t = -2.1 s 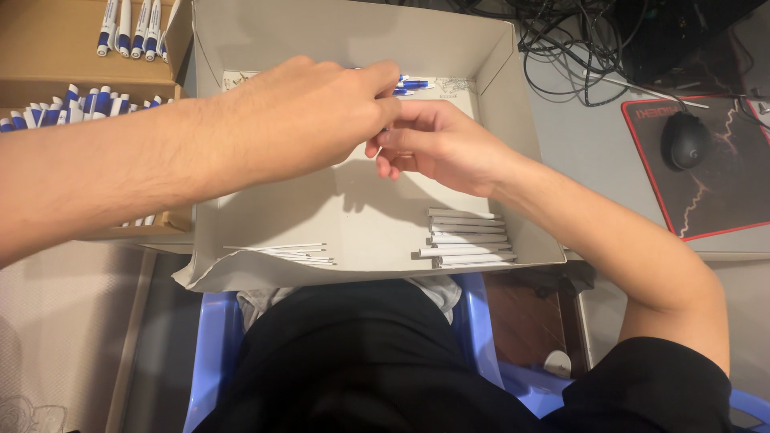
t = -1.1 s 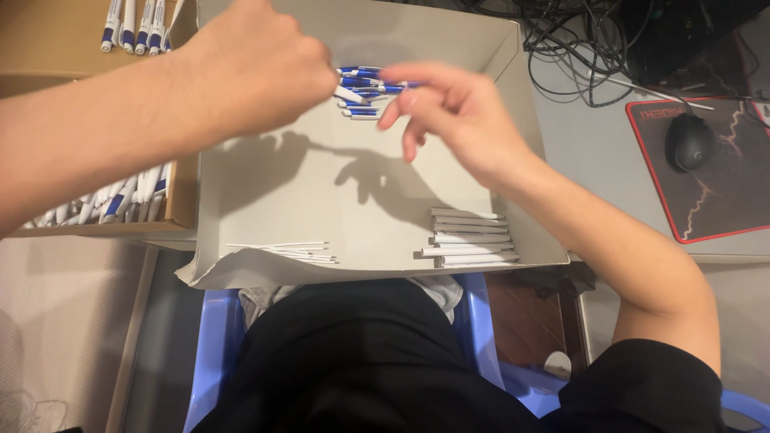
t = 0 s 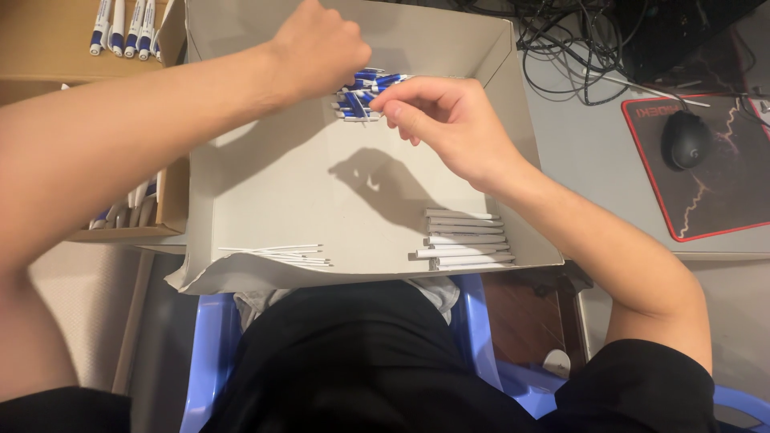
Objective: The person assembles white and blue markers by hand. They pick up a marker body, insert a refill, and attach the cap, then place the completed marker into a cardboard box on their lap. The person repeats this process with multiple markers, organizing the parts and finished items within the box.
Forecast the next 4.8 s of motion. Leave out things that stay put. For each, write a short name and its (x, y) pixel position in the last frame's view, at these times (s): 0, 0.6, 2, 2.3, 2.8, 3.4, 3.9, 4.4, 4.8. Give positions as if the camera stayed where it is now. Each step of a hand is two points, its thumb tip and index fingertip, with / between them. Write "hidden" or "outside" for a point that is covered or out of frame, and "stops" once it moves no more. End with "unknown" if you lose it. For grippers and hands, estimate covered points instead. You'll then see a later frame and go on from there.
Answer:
blue pen cap with white clip: (357, 106) hidden (374, 100) stops
white pen barrel: hidden hidden hidden hidden (105, 98) (347, 158) (394, 155) (386, 175) (390, 171)
blue pen cap with white clip: hidden hidden hidden hidden (110, 65) (270, 157) (341, 159) (340, 180) (336, 169)
left hand: (340, 72)/(327, 73) (373, 116)/(336, 109) unknown
right hand: (388, 108)/(374, 111) (385, 119)/(386, 115) (400, 131)/(390, 116) (423, 183)/(408, 165) (425, 189)/(409, 179) (403, 175)/(383, 129) (420, 160)/(411, 160) (419, 173)/(410, 185) (419, 180)/(416, 176)

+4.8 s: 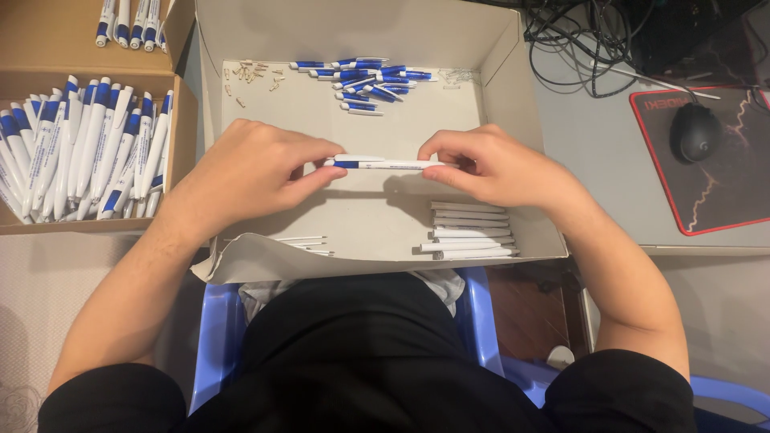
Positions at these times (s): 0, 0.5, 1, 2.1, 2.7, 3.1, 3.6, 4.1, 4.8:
blue pen cap with white clip: (344, 162) (343, 165) (346, 170) (338, 159) (347, 174) (337, 177) stops
left hand: (338, 171)/(318, 173) (340, 172)/(331, 176) (338, 176)/(349, 169) (331, 167)/(297, 178) (323, 178)/(306, 198) (311, 177)/(317, 178) (319, 180)/(323, 178) stops
right hand: (428, 173)/(424, 170) (428, 171)/(426, 179) (436, 163)/(446, 190) (449, 157)/(452, 176) (452, 175)/(451, 177) (454, 181)/(448, 183) (454, 177)/(450, 177) (456, 176)/(461, 193) (454, 180)/(455, 191)

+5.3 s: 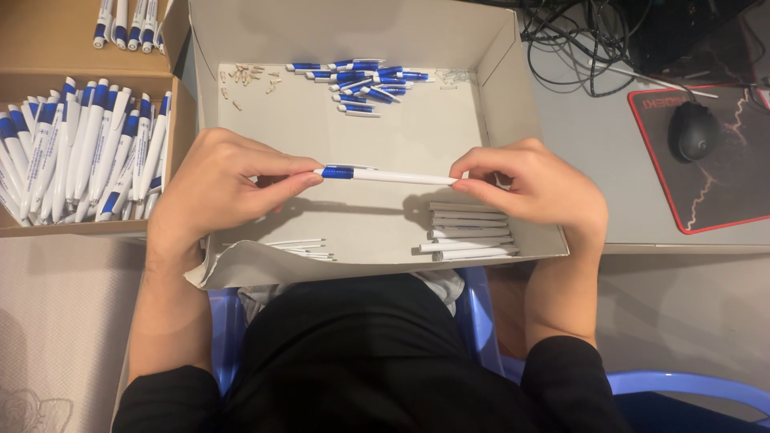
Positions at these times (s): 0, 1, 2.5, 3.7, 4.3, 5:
left hand: (315, 180)/(320, 173) (316, 181)/(321, 176) (318, 181)/(321, 177) (320, 181)/(322, 180) (319, 180)/(321, 178) (314, 176)/(306, 205)

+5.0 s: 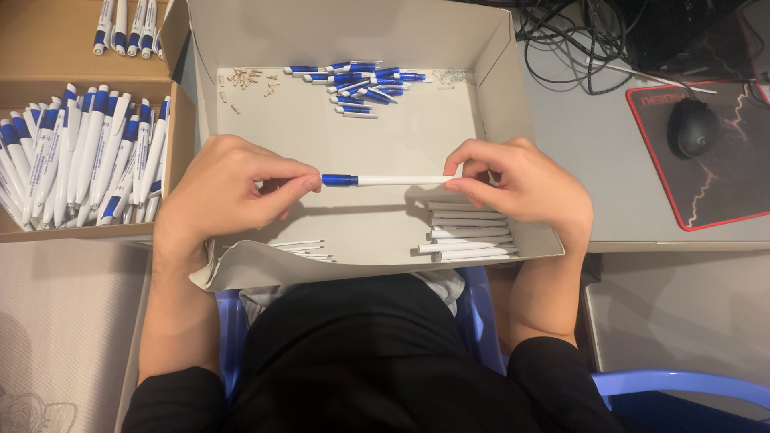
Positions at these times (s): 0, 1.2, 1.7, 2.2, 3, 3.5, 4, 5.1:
white pen barrel: (405, 179) (408, 175) (408, 175) (407, 174) (413, 154) (413, 162) (428, 169) (418, 168)
blue pen cap with white clip: (339, 180) (343, 176) (343, 176) (343, 174) (325, 140) (345, 130) (379, 162) (385, 177)
left hand: (311, 177)/(304, 206) (322, 186)/(329, 177) (318, 178)/(321, 179) (311, 170)/(303, 205) (293, 148)/(311, 148) (321, 139)/(331, 121) (357, 164)/(365, 159) (357, 175)/(370, 162)
right hand: (449, 183)/(453, 181) (450, 179)/(464, 181) (451, 178)/(464, 181) (452, 176)/(464, 179) (462, 166)/(459, 164) (460, 169)/(468, 174) (460, 170)/(468, 176) (464, 167)/(468, 180)

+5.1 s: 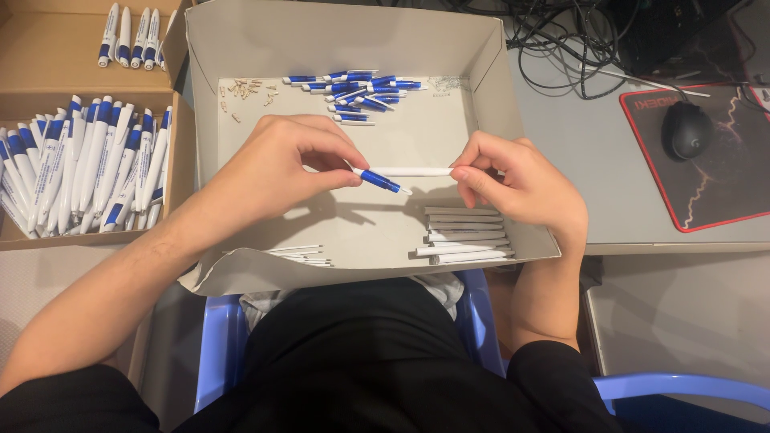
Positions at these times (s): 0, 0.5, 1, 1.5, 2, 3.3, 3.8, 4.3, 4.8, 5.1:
white pen barrel: (413, 172) (406, 181) (426, 173) (434, 186) (422, 163) (455, 251) (454, 256) (474, 259) stops
blue pen cap with white clip: (380, 180) (376, 172) (379, 171) (388, 177) (320, 135) (275, 143) (289, 151) (329, 182) (328, 191) (331, 204)
thin white ink refill: hidden (355, 188) (358, 176) (361, 163) (365, 149) (335, 149) (340, 157) (384, 190) (369, 187) (363, 190)
small metal spring: hidden hidden hidden hidden hidden (364, 150) (373, 158) (413, 190) (422, 195) (427, 198)
left hand: (353, 179)/(365, 166) (350, 174)/(362, 163) (349, 178)/(362, 164) (361, 178)/(373, 165) (302, 146)/(305, 131) (262, 156)/(261, 139) (271, 163)/(272, 150) (307, 191)/(313, 174) (308, 197)/(313, 186) (308, 204)/(317, 193)
right hand: (458, 170)/(462, 183) (458, 171)/(461, 186) (460, 171)/(463, 184) (441, 193)/(425, 178) (451, 179)/(437, 173) (479, 246)/(484, 246) (488, 255)/(490, 255) (411, 202)/(408, 186) (404, 190)/(402, 197) (409, 189)/(409, 199)

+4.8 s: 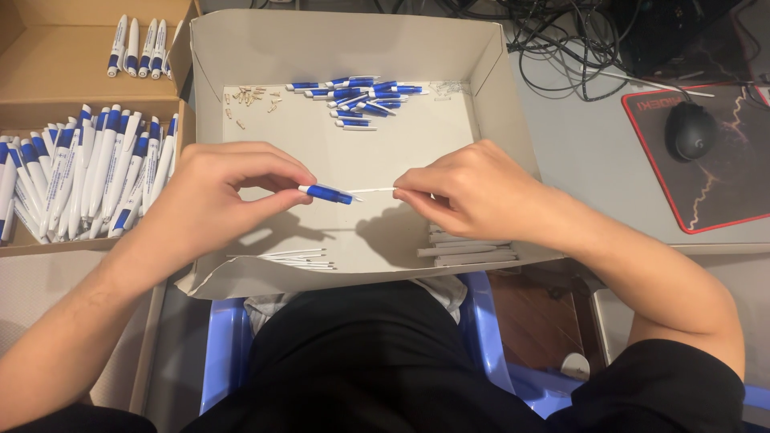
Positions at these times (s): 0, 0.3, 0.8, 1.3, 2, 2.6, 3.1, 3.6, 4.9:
blue pen cap with white clip: (328, 194) (332, 206) (339, 206) (344, 245) (282, 225) (311, 152) (315, 159) hidden hidden
thin white ink refill: (371, 190) (364, 193) (374, 215) (372, 268) (289, 255) (289, 255) (289, 255) hidden hidden
left hand: (309, 200)/(314, 188) (310, 206)/(318, 196) (316, 203)/(324, 200) (322, 233)/(329, 241) (259, 210)/(261, 224) (238, 139)/(259, 160) (262, 140)/(256, 173) (286, 153)/(307, 145) unknown
right hand: (404, 193)/(403, 199) (409, 191)/(409, 201) (444, 120)/(441, 122) (464, 99)/(472, 113) (460, 80)/(475, 87) (319, 167)/(315, 159) (319, 169)/(312, 171) (310, 169)/(318, 177) (277, 258)/(292, 279)

